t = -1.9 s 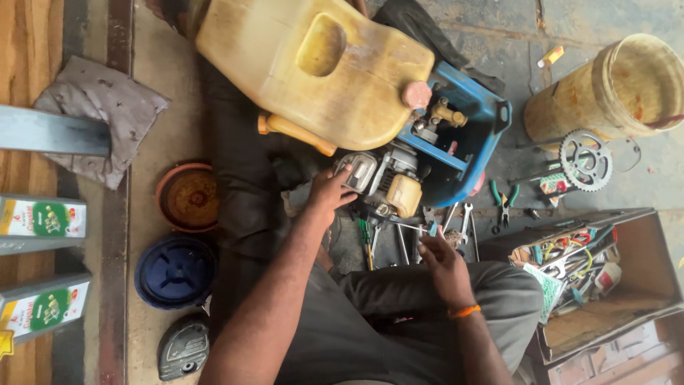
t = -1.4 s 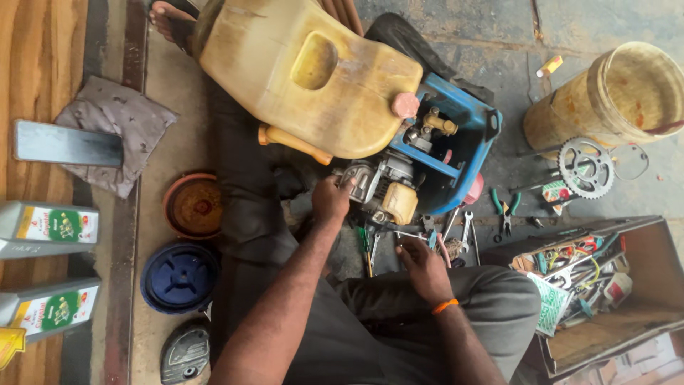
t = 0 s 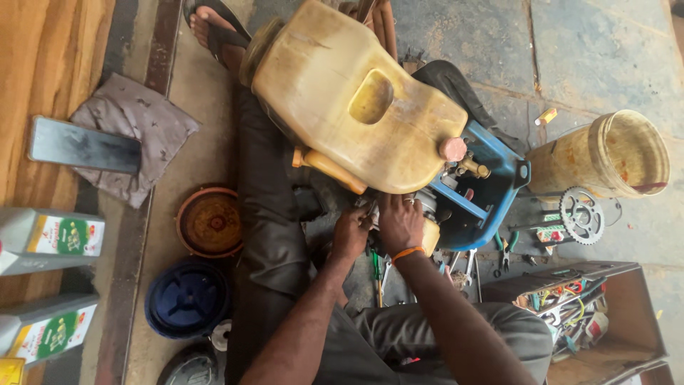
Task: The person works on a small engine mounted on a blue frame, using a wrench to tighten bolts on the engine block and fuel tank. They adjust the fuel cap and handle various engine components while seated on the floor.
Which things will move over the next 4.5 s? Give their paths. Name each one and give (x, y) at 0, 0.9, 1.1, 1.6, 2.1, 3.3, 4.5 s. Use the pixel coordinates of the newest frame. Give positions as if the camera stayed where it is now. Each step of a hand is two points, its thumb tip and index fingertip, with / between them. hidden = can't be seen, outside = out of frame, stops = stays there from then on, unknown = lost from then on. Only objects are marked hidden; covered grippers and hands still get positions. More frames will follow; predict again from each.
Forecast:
left hand: (377, 214)/(374, 199) (377, 212)/(372, 194) (378, 210)/(373, 194) (349, 209)/(346, 204) (391, 211)/(378, 208) (394, 209)/(385, 207) (394, 207)/(389, 201)
right hand: (385, 206)/(384, 192) (381, 207)/(382, 193) (383, 207)/(384, 201) (383, 204)/(384, 205) (504, 321)/(509, 322) (518, 326)/(530, 330) (510, 316)/(525, 319)

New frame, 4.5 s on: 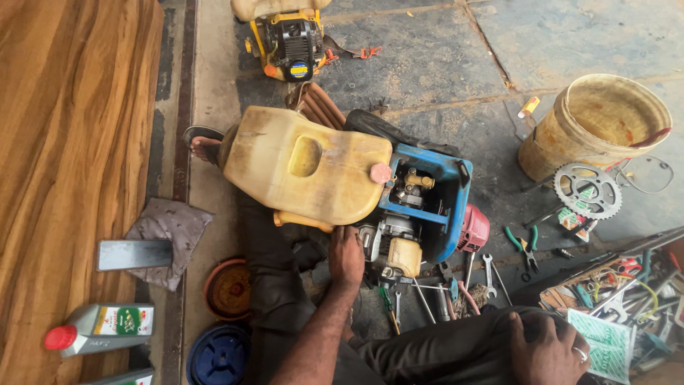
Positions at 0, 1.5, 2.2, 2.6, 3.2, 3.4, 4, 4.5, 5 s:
teal T-handle hex wrench: (444, 288) (444, 288) (425, 289) (423, 293) (400, 303) (399, 311) (405, 302) (373, 228) (358, 227)
left hand: (358, 235)/(353, 231) (360, 235)/(351, 233) (356, 236)/(349, 226) (347, 267)/(342, 264) (380, 303)/(385, 302) (372, 308)/(379, 301) (346, 282)/(350, 284) (344, 275)/(349, 276) (341, 272)/(348, 274)
right hand: (509, 314)/(531, 314) (516, 321)/(539, 326) (406, 297)/(417, 269) (406, 291)/(404, 294) (382, 309)/(389, 313) (375, 301)/(380, 314) (389, 299)/(387, 292) (347, 244)/(346, 229) (336, 240)/(331, 227)

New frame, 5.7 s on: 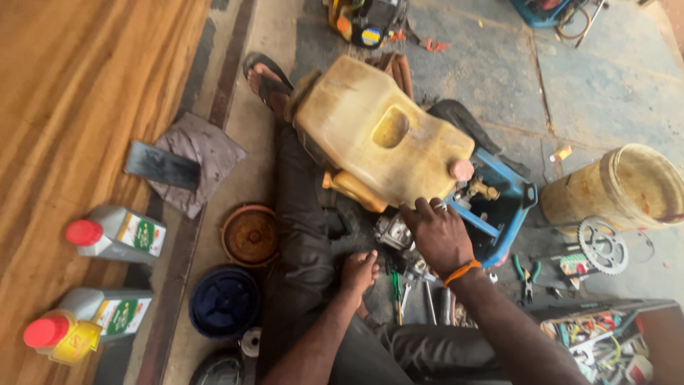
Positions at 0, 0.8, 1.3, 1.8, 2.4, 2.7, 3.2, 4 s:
teal T-handle hex wrench: (405, 216) (414, 214) (413, 210) (412, 210) (411, 210) (407, 217) (418, 205) (414, 217)
right hand: (409, 223)/(405, 207) (406, 230)/(419, 218) (405, 219)/(414, 199) (408, 212)/(419, 196) (410, 213)/(420, 207) (401, 225)/(411, 206) (408, 206)/(416, 199) (408, 226)/(412, 208)

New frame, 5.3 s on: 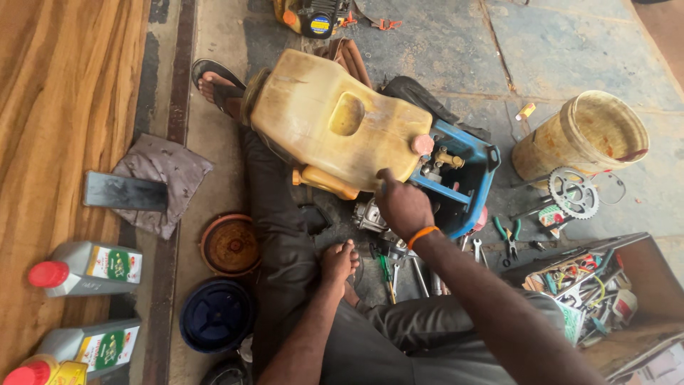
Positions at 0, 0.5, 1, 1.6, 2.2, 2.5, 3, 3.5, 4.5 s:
teal T-handle hex wrench: (381, 187) (382, 202) (382, 189) (386, 186) (378, 190) (385, 195) (384, 203) (388, 193) (386, 192)
right hand: (375, 193)/(384, 181) (382, 224)/(376, 190) (374, 197)/(376, 185) (377, 192)/(380, 182) (375, 195)/(376, 184) (383, 218)/(379, 194) (381, 215)/(382, 184) (377, 188)/(394, 185) (380, 190)/(395, 197)

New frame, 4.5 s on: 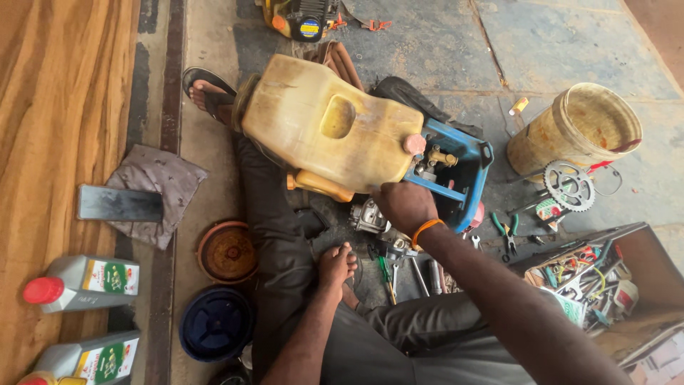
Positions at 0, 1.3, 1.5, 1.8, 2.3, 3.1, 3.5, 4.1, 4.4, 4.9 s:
teal T-handle hex wrench: (378, 194) (365, 198) (380, 191) (373, 190) (374, 200) (375, 190) (374, 202) (371, 197) (368, 192) (368, 191)
right hand: (372, 192)/(388, 199) (365, 204)/(372, 188) (375, 219)/(375, 194) (371, 195)/(377, 186) (375, 209)/(380, 192) (372, 193)/(375, 180) (375, 212)/(381, 195) (367, 204)/(385, 197) (363, 198)/(381, 201) (364, 194)/(379, 201)

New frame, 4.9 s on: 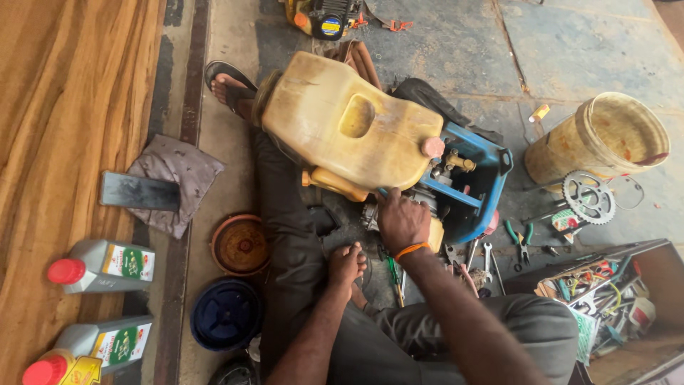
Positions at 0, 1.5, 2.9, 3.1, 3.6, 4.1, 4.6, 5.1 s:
engine sprayer with yellow tank and blue frame: (374, 150) (386, 143) (409, 151) (410, 151) (433, 137) (439, 136) (446, 136) (453, 121)
teal T-handle hex wrench: (382, 192) (487, 205) (496, 211) (512, 231) (476, 248) (456, 235) (451, 229) (460, 241)
left hand: (360, 242)/(363, 248) (269, 76)/(254, 98) (287, 31)/(264, 55) (293, 33)/(266, 48) outside/(327, 0) unknown
right hand: (378, 196)/(392, 203) (484, 200)/(494, 193) (492, 209)/(497, 203) (503, 221)/(506, 216) (487, 270)/(477, 242) (476, 257)/(454, 228) (460, 244)/(446, 223) (462, 238)/(463, 237)

